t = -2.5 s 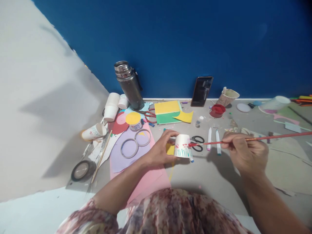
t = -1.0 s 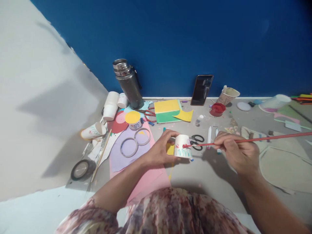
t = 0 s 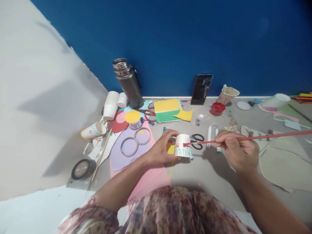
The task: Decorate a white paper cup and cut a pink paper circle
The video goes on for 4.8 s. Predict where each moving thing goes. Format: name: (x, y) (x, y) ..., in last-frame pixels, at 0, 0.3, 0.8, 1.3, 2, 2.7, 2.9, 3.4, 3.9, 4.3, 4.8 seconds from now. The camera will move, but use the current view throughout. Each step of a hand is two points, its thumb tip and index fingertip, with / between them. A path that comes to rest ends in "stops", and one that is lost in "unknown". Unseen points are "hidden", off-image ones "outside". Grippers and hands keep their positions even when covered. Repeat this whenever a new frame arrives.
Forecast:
right hand: (225, 135)/(217, 144) (231, 134)/(222, 143) (231, 134)/(224, 143) (229, 135)/(221, 144) (227, 136)/(220, 146) (233, 134)/(225, 143) (231, 134)/(222, 143) (233, 132)/(224, 140) (229, 134)/(220, 142) (234, 133)/(226, 140) (233, 133)/(225, 139)

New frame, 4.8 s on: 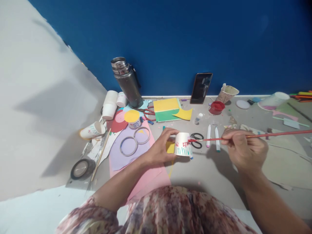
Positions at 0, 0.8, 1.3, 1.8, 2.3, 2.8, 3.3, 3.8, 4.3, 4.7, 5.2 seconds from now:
white paper cup with red flowers and green grass: (183, 144) (173, 132) (169, 126) (165, 124) (168, 127) (169, 126) (169, 127) (169, 126) (174, 132) (177, 136) (178, 138)
long red paintbrush: (250, 136) (271, 107) (244, 79) (225, 71) stops
white marker with green ends: (217, 138) (217, 138) (217, 138) (217, 138) (217, 138) (221, 135) (190, 136) (189, 136) (217, 129) (208, 139) (206, 140)
left hand: (185, 159)/(182, 135) (173, 143)/(170, 124) (168, 136)/(161, 118) (168, 134)/(158, 116) (166, 134)/(162, 118) (169, 135)/(162, 119) (170, 136)/(163, 120) (169, 137)/(162, 119) (172, 144)/(170, 124) (171, 148)/(173, 126) (171, 149)/(175, 127)
right hand: (233, 132)/(225, 138) (246, 108)/(238, 110) (231, 90)/(230, 98) (219, 109)/(219, 111) (217, 139)/(220, 140) (222, 138)/(217, 134) (208, 131)/(206, 135) (192, 137)/(195, 140) (213, 127)/(212, 134) (201, 138)/(198, 140) (197, 139)/(195, 141)

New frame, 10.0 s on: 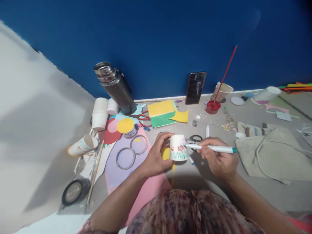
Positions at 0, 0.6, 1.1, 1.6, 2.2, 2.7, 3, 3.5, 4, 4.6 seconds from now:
white marker with green ends: (211, 148) (205, 153) (204, 153) (207, 152) (206, 153) (211, 152) (209, 152) (210, 151) (214, 143) (195, 143)
left hand: (172, 161)/(175, 137) (173, 161)/(176, 138) (173, 161)/(176, 139) (173, 160)/(175, 138) (173, 162)/(176, 138) (175, 162)/(177, 138) (175, 163)/(177, 138) (175, 164)/(177, 139) (179, 162)/(176, 138) (185, 171)/(176, 136)
right hand: (201, 146)/(198, 148) (195, 150)/(192, 154) (194, 150)/(191, 155) (198, 149)/(195, 154) (197, 150)/(194, 155) (200, 149)/(198, 153) (199, 149)/(197, 155) (201, 149)/(198, 153) (203, 144)/(200, 137) (185, 168)/(186, 139)

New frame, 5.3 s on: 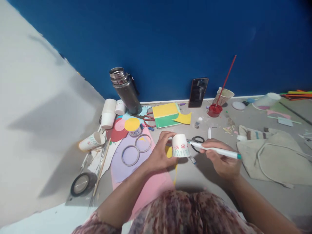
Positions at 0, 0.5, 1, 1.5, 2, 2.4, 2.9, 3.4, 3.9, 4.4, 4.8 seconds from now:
white marker with green ends: (215, 150) (209, 152) (213, 150) (211, 150) (212, 150) (214, 150) (214, 149) (211, 152) (211, 152) (208, 153) (214, 150)
right hand: (205, 149)/(201, 148) (199, 150)/(196, 151) (202, 147)/(200, 150) (201, 149)/(199, 150) (202, 148)/(200, 150) (203, 148)/(201, 150) (204, 148)/(201, 150) (201, 150)/(199, 154) (200, 150)/(199, 153) (199, 151)/(197, 154) (204, 148)/(201, 152)

